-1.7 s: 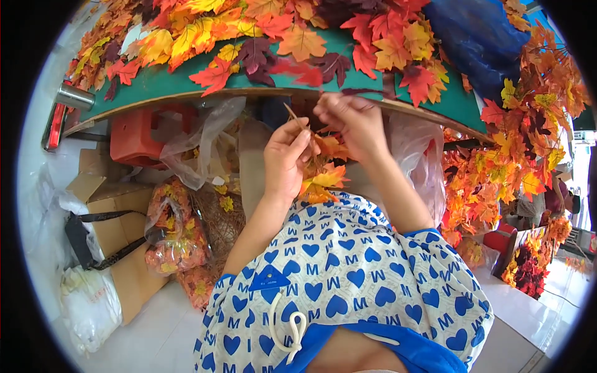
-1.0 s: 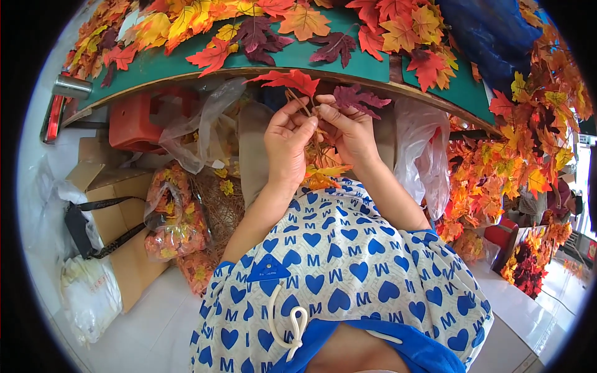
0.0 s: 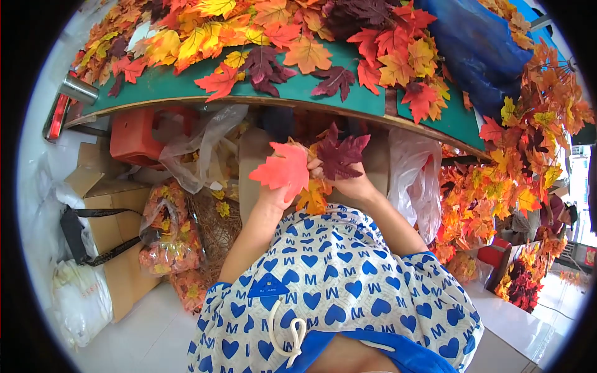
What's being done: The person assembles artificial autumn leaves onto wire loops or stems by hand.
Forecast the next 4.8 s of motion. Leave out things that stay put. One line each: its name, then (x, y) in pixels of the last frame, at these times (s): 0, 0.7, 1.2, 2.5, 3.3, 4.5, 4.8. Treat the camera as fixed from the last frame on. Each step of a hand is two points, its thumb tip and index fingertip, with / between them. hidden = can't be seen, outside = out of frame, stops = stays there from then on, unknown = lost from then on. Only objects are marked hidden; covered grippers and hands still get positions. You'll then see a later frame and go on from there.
brown vine garland with autumn leaves: (314, 186) (308, 175) (311, 189) (318, 190) (318, 185) (319, 172) (317, 170)
red and purple leaf pair: (312, 163) (301, 178) hidden (324, 190) (329, 192) (342, 171) (345, 166)
orange maple leaf pair: (307, 52) (298, 45) (305, 130) (316, 127) (315, 138) (303, 173) (305, 192)
left hand: (290, 155)/(295, 150) (282, 158)/(299, 147) (314, 150)/(311, 141) (316, 149)/(311, 142) (312, 160)/(306, 142) (295, 159)/(304, 153) (304, 170)/(305, 165)
right hand: (322, 166)/(320, 157) (324, 34)/(320, 30) (309, 142)/(307, 135) (327, 143)/(324, 139) (322, 154)/(318, 156) (316, 185)/(315, 174) (322, 195)/(314, 189)

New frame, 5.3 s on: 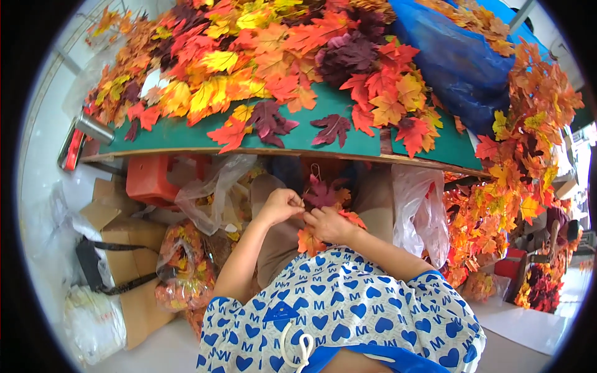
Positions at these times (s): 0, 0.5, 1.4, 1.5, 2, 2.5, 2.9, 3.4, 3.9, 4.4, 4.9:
brown vine garland with autumn leaves: (323, 207) (324, 216) (319, 227) (322, 228) (319, 222) (320, 218) (319, 217) (319, 223) stops
red and purple leaf pair: (334, 203) (316, 216) (309, 232) (312, 233) (315, 228) (312, 224) (312, 223) (313, 227) stops
orange maple leaf pair: (312, 241) (289, 233) (289, 245) (287, 244) hidden hidden hidden hidden hidden hidden hidden
handful of pale orange leaves: hidden hidden hidden hidden hidden hidden (457, 29) (466, 17) (482, 10) outside (480, 52)
left hand: (302, 209)/(300, 206) (286, 202)/(288, 197) (289, 220)/(291, 214) (291, 220)/(291, 216) (293, 216)/(294, 212) (289, 213)/(289, 209) (290, 212)/(290, 208) (291, 215)/(292, 210) (295, 220)/(296, 215) stops
right hand: (315, 229)/(315, 224) (344, 150)/(342, 125) (444, 57)/(446, 40) (490, 48)/(490, 36) (477, 35)/(468, 28) (462, 28)/(461, 27) (454, 31)/(454, 31) (493, 23)/(489, 19) (501, 18)/(501, 18) (507, 13)/(508, 13) unknown

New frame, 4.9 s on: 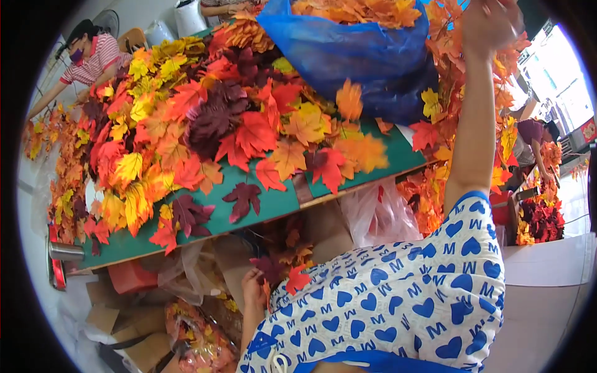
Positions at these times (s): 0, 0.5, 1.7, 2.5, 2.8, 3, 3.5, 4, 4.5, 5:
brown vine garland with autumn leaves: (287, 267) (291, 265) (289, 274) (285, 292) stops
red and purple leaf pair: (284, 274) (288, 274) (290, 277) (302, 293) stops
handful of pale orange leaves: (378, 30) (369, 125) (363, 135) stops
yellow-orange and tan leaf pair: hidden (352, 123) (343, 131) (266, 244) (265, 247) (265, 247) (265, 249) (259, 255) (257, 252) (262, 257)
left hand: (261, 271)/(260, 270) (267, 275)/(267, 272) (265, 271)/(263, 265) (268, 266)/(264, 259) (269, 266)/(263, 259) (270, 266)/(263, 259) (269, 264)/(262, 257) (267, 265)/(260, 255) stops
right hand: outside (368, 141)/(369, 139) (356, 128)/(350, 126) (275, 248)/(272, 243) (276, 249)/(273, 250) (275, 248)/(274, 249) (274, 250)/(273, 250) (272, 255)/(270, 256) (274, 255)/(272, 255) (275, 258)/(272, 258)

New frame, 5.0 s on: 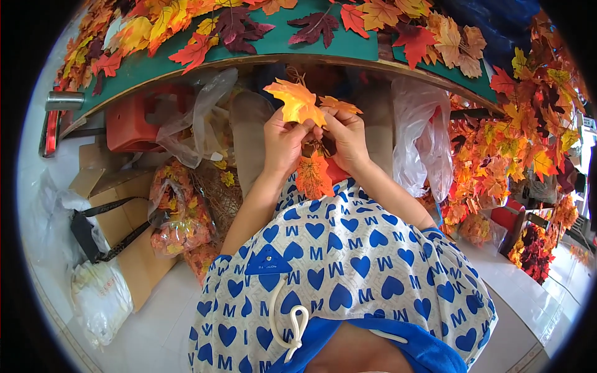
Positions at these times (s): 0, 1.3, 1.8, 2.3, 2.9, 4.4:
brown vine garland with autumn leaves: (315, 159) (317, 148) (310, 151) (297, 139) (286, 143) (300, 141)
red and purple leaf pair: (333, 166) (330, 152) hidden hidden hidden hidden
yellow-orange and tan leaf pair: (308, 104) (327, 112) hidden hidden (293, 149) (307, 147)
left hand: (312, 115)/(311, 100) (311, 122)/(308, 103) (306, 129)/(306, 117) (283, 114)/(285, 108) (255, 118)/(261, 107) (267, 128)/(272, 118)
right hand: (325, 110)/(319, 110) (350, 104)/(351, 88) (317, 115)/(315, 107) (318, 138)/(307, 120) (250, 1)/outside outside

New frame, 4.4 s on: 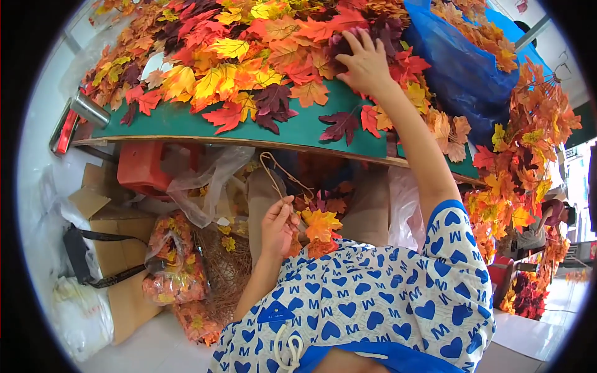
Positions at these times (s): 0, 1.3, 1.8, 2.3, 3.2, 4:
brown vine garland with autumn leaves: (312, 220) (316, 221) (320, 219) (322, 226) stops
yellow-orange and tan leaf pair: (318, 226) (326, 226) (332, 219) hidden hidden hidden
orange maple leaf pair: hidden hidden hidden (312, 163) (319, 169) (321, 179)
orange-brown maple leaf sprig: (291, 45) (291, 79) (289, 108) stops
left hand: (286, 206)/(291, 198) (294, 203)/(296, 192) (297, 199)/(296, 191) (307, 196)/(297, 184) (315, 198)/(304, 184) (316, 199)/(313, 184)
right hand: (343, 73)/(342, 56) (312, 65)/(303, 57) (335, 27)/(335, 23) (318, 172)/(317, 168) (326, 183)/(322, 183) (322, 194)/(318, 196)

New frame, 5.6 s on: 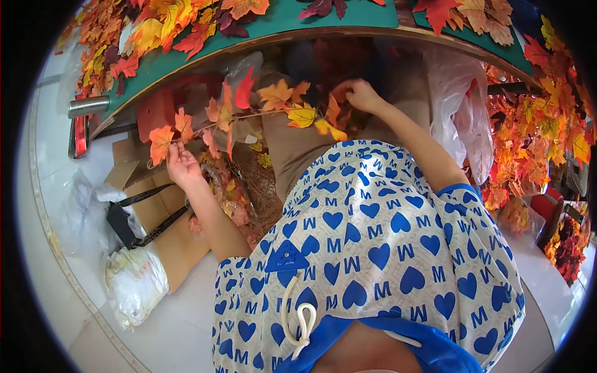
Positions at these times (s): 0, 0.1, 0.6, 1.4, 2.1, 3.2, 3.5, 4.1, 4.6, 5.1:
brown vine garland with autumn leaves: (261, 112) (260, 110) (232, 120) (240, 122) (247, 117) hidden outside (267, 72) (266, 86) (297, 95)
red and purple leaf pair: (243, 101) (230, 101) (217, 118) (220, 114) (208, 116) hidden outside (216, 76) (226, 85) (236, 96)
yellow-orange and tan leaf pair: (215, 126) (204, 123) (191, 138) (193, 138) (180, 145) outside (178, 7) (173, 98) (188, 102) (199, 111)
orange maple leaf pair: (171, 135) (165, 144) (155, 159) (153, 158) (143, 167) hidden outside (128, 112) (147, 109) (165, 119)
left hand: (170, 143)/(170, 141) (164, 155)/(166, 152) (156, 168)/(160, 165) (155, 167)/(158, 164) (146, 173)/(148, 171) (81, 72)/(83, 59) (110, 67)/(112, 58) (122, 118)/(123, 117) (141, 116)/(143, 115) (157, 124)/(159, 122)
right hand: (349, 89)/(337, 85) (348, 95)/(338, 87) (334, 94)/(319, 77) (339, 98)/(333, 85) (355, 81)/(354, 73) unknown

